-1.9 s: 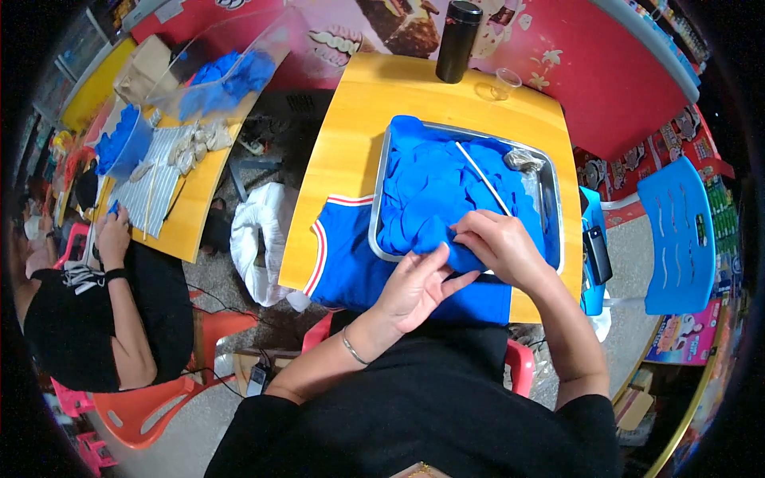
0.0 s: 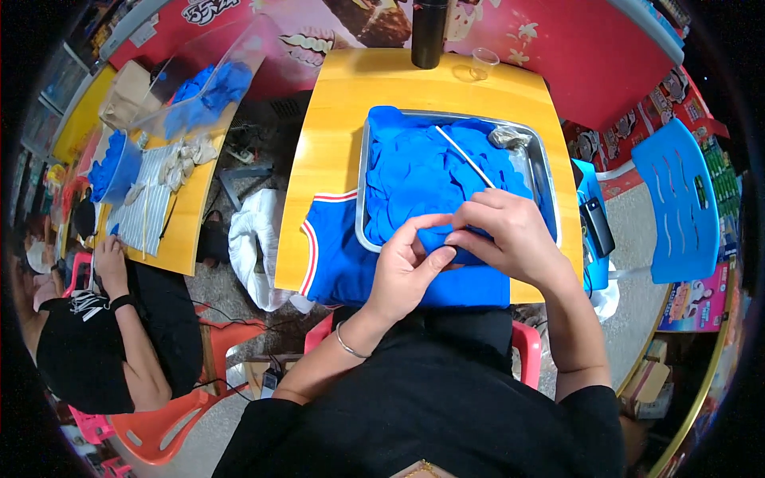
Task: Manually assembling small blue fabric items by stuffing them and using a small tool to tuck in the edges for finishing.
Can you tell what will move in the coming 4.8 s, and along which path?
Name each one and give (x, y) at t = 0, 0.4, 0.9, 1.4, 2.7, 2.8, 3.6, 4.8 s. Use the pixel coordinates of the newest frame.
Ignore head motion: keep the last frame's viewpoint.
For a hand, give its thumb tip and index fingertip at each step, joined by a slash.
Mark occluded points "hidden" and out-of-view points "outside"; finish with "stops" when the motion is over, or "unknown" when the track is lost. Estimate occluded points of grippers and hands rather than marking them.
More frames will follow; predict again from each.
blue fabric piece: (440, 243) (555, 283) (439, 200) (436, 207) (584, 303) (581, 299) hidden hidden
left hand: (452, 244)/(452, 220) (371, 199)/(438, 192) (422, 193)/(437, 179) (441, 210)/(437, 194) (293, 130)/(304, 126) (285, 129)/(295, 124) (707, 330)/(722, 306) (376, 289)/(376, 268)
right hand: (463, 232)/(473, 221) (472, 222)/(485, 221) (438, 174)/(448, 179) (433, 183)/(450, 187) (590, 300)/(589, 308) (587, 297)/(586, 304) (592, 327)/(590, 329) (462, 207)/(454, 185)

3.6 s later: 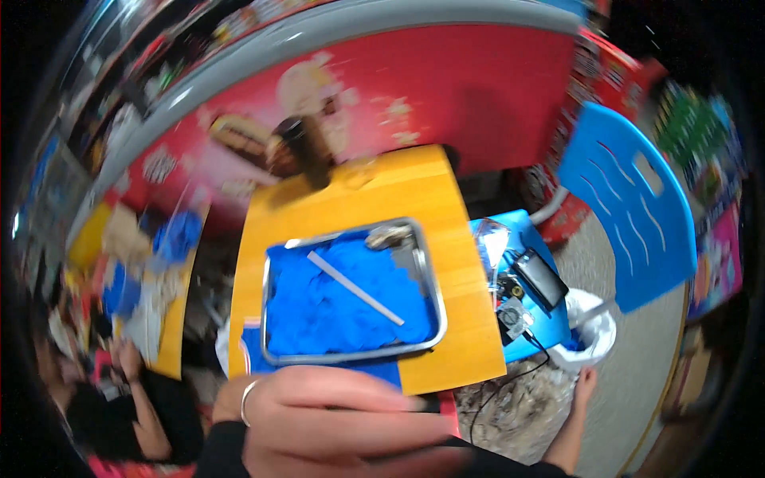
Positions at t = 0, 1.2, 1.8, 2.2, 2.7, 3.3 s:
blue fabric piece: hidden (304, 334) (280, 330) (278, 326) (290, 327) (287, 333)
left hand: outside (271, 389)/(267, 375) (282, 329)/(279, 315) (268, 328)/(274, 318) (277, 339)/(277, 343) (283, 344)/(285, 351)
right hand: (588, 365)/(586, 367) (322, 322)/(312, 306) (278, 322)/(269, 308) (285, 336)/(290, 331) (295, 332)/(303, 331) (280, 356)/(293, 336)

